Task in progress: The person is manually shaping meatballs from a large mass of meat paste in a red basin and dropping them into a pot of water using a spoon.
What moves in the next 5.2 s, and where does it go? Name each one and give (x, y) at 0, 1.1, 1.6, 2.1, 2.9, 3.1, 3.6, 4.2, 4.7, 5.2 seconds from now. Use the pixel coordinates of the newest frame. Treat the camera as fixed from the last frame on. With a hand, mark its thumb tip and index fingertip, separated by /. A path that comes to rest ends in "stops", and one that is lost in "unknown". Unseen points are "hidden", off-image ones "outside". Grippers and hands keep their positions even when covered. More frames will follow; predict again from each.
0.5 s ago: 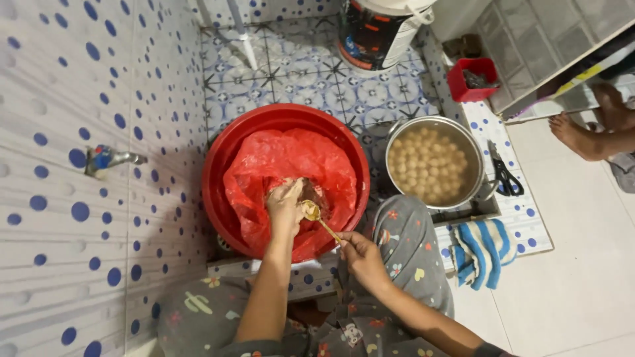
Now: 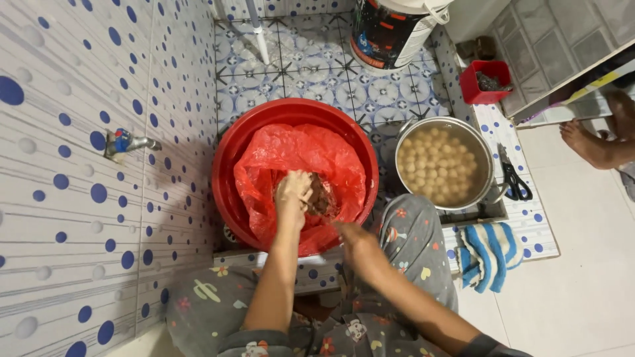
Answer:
gold metal spoon: (325, 219) (338, 188) (368, 176) (364, 180) (357, 180) (356, 178) (345, 179) (344, 181) (347, 180) (339, 193)
meat paste ball: hidden (287, 188) (314, 194) (313, 189) (312, 188) (311, 185) (311, 188) (315, 187) (314, 185) (314, 190)
left hand: (290, 172)/(300, 173) (291, 173)/(289, 184) (338, 198)/(323, 200) (334, 192)/(324, 193) (333, 191)/(322, 192) (326, 180)/(324, 181) (332, 191)/(321, 190) (339, 193)/(328, 189) (343, 190)/(334, 184) (333, 193)/(327, 189)
right hand: (344, 234)/(332, 223) (367, 210)/(353, 198) (393, 201)/(385, 190) (387, 203)/(380, 194) (382, 203)/(374, 194) (381, 203)/(373, 194) (372, 204)/(362, 193) (373, 207)/(361, 196) (377, 204)/(367, 192) (367, 215)/(358, 205)

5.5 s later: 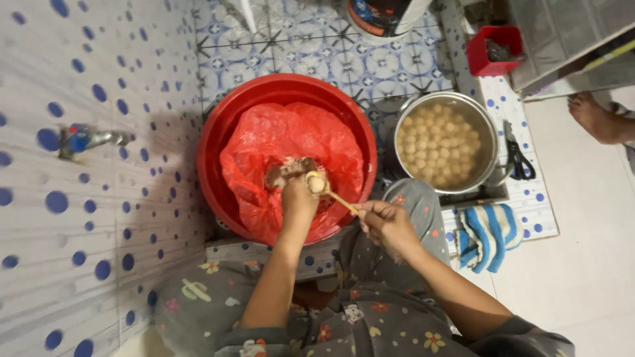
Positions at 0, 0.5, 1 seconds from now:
gold metal spoon: (335, 197) (432, 148) (418, 151)
meat paste ball: (316, 184) (422, 132) hidden
right hand: (362, 213)/(356, 210) (441, 166)/(438, 164) (433, 172)/(430, 178)

